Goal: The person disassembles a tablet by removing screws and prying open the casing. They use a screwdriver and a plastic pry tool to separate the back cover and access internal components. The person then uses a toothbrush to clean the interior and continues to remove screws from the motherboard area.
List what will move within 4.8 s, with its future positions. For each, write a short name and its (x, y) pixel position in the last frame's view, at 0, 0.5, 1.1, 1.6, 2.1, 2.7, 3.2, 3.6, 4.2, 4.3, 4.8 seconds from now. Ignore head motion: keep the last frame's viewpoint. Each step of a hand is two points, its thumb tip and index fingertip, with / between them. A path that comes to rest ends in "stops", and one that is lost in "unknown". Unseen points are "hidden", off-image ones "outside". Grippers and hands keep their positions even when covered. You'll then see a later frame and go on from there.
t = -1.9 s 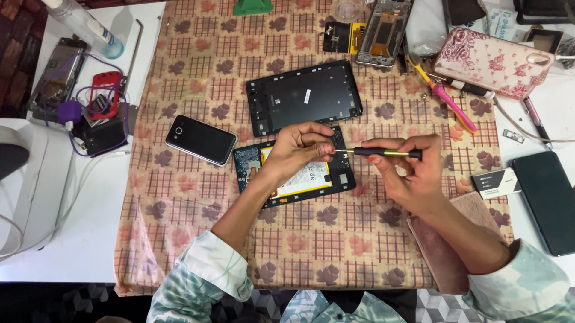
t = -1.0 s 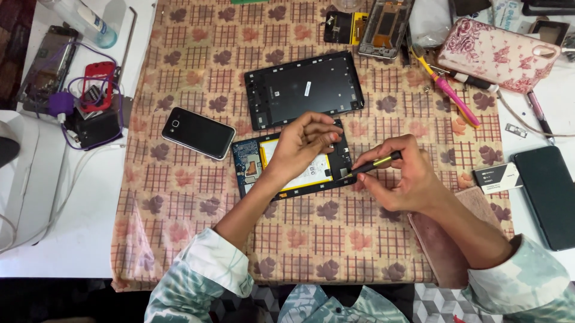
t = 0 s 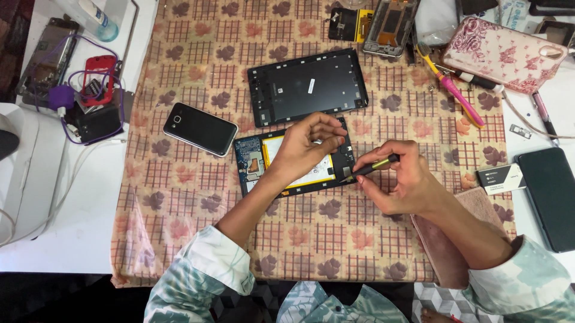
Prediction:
black and green precision screwdriver: (372, 168) (371, 158) (370, 157) (371, 156) (370, 157) (390, 129) (395, 129) (399, 137) (394, 142) stops
left hand: (339, 140)/(339, 127) (339, 142)/(339, 128) (340, 142)/(339, 128) (340, 142)/(339, 127) (339, 144)/(338, 129) (351, 160)/(355, 146) (347, 156)/(350, 150) (349, 158)/(350, 155) stops
right hand: (363, 176)/(384, 152) (363, 165)/(384, 140) (362, 164)/(381, 138) (361, 166)/(385, 138) (362, 164)/(386, 136) (391, 128)/(414, 107) (392, 132)/(420, 106) (388, 145)/(423, 120) (383, 151)/(414, 129) stops

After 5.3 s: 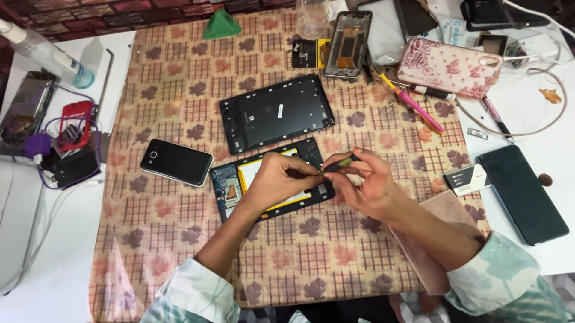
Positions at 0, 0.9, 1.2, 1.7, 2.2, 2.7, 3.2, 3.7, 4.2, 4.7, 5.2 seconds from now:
black and green precision screwdriver: (339, 164) (338, 180) (335, 182) (327, 189) (314, 199) (312, 191) (317, 194) (318, 204) (322, 186) (316, 189) (322, 189)
left hand: (319, 179)/(319, 175) (305, 159)/(307, 142) (304, 159)/(308, 144) (305, 161)/(308, 147) (309, 175)/(302, 165) stops
right hand: (334, 180)/(358, 154) (333, 196)/(350, 164) (332, 198)/(346, 165) (328, 203)/(334, 175) (316, 213)/(313, 196) (318, 202)/(319, 177) (320, 207)/(323, 178) (328, 211)/(331, 197) (329, 194)/(325, 174) (313, 204)/(328, 174) (317, 209)/(329, 185)

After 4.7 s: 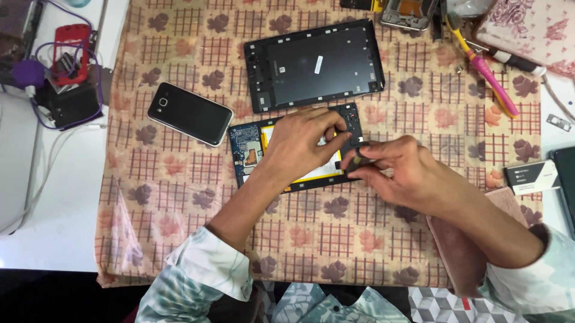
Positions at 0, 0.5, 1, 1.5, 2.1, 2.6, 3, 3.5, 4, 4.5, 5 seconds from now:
black and green precision screwdriver: (357, 160) (361, 160) (352, 167) (354, 167) (347, 159) (344, 159) (357, 148) (409, 108) (415, 110) (407, 116) (405, 116)
left hand: (347, 139)/(337, 132) (349, 138)/(339, 131) (346, 137)/(336, 132) (332, 110)/(329, 104) (305, 77)/(324, 72) (316, 71)/(316, 72) (349, 105)/(341, 108) (340, 122)/(343, 120) (349, 140)/(347, 139) (352, 142)/(351, 144) (355, 145)/(350, 147)
right hand: (350, 176)/(374, 144) (351, 181)/(371, 156) (350, 187)/(364, 160) (368, 175)/(377, 163) (359, 175)/(355, 155) (354, 178)/(361, 151) (354, 171)/(370, 136) (406, 113)/(452, 85) (412, 117)/(457, 95) (405, 120)/(444, 95) (405, 120)/(442, 91)

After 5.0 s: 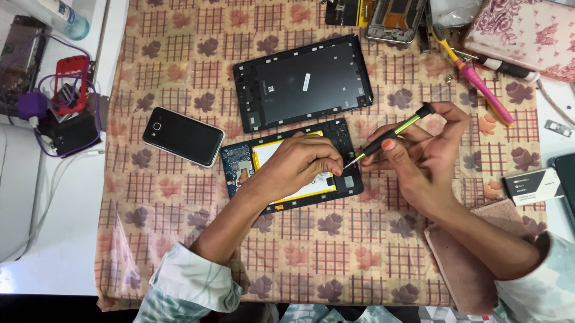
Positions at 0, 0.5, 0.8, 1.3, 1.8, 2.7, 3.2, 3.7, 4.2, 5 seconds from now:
black and green precision screwdriver: (389, 136) (388, 135) (383, 142) (403, 126) (374, 107) (378, 108) (380, 108) (379, 107) (378, 110) (376, 113)
left hand: (342, 166)/(337, 167) (341, 167)/(337, 168) (341, 171)/(336, 172) (327, 143)/(337, 136) (315, 134)/(320, 117) (318, 136)/(319, 115) (314, 132)/(314, 107) stops
right hand: (389, 140)/(424, 111) (388, 141)/(423, 112) (375, 154)/(412, 124) (390, 135)/(437, 114) (371, 116)/(403, 97) (376, 116)/(404, 99) (377, 116)/(408, 95) (379, 113)/(409, 97) (377, 117)/(405, 100) (375, 120)/(400, 108)

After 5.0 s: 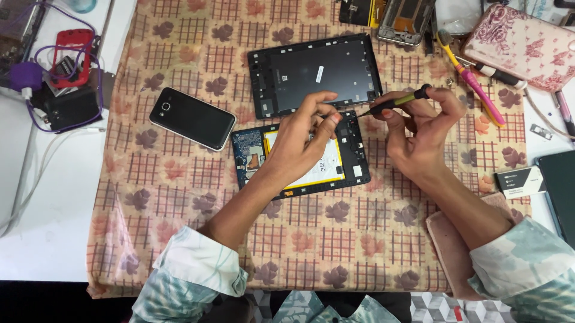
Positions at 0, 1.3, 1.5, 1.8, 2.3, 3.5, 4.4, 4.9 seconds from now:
black and green precision screwdriver: (394, 103) (393, 103) (391, 97) (376, 92) (375, 93) (359, 91) (356, 95) (361, 84)
left hand: (335, 118)/(335, 96) (336, 117)/(335, 95) (337, 119)/(335, 96) (335, 119)/(333, 97) (333, 121)/(332, 96) (363, 253)/(376, 248) (331, 199)/(339, 186) (350, 216)/(355, 203)
right hand: (389, 112)/(419, 98) (387, 111)/(419, 95) (385, 108)/(417, 89) (375, 102)/(401, 79) (369, 103)/(403, 75) (362, 106)/(374, 74) (359, 107)/(369, 78) (358, 102)/(377, 67)

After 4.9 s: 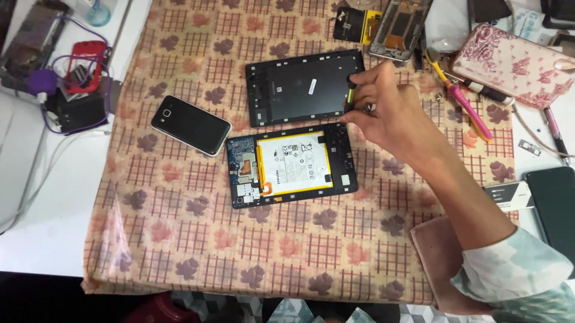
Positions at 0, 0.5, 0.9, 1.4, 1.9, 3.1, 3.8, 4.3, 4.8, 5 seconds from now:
black and green precision screwdriver: (349, 99) (341, 104) (346, 95) (412, 48) (444, 38) (396, 93) (402, 91) (410, 95) (395, 100) (396, 99)
opened tablet with exposed battery: (291, 165) (291, 165) (291, 165) (288, 166) (286, 176) (317, 172) (315, 166) stops
left hand: (337, 223)/(343, 212) (333, 167)/(324, 136) (338, 187)/(314, 124) (333, 185)/(314, 120) (242, 154)/(222, 121) (375, 250)/(347, 192) (268, 98)/(297, 107) (349, 201)/(335, 133) stops
right hand: (347, 116)/(364, 83) (345, 116)/(352, 89) (345, 110)/(351, 77) (386, 61)/(452, 18) (436, 46)/(507, 9) (381, 102)/(428, 67) (408, 106)/(448, 76) (394, 105)/(445, 77) (381, 113)/(423, 78) (380, 112)/(422, 77)

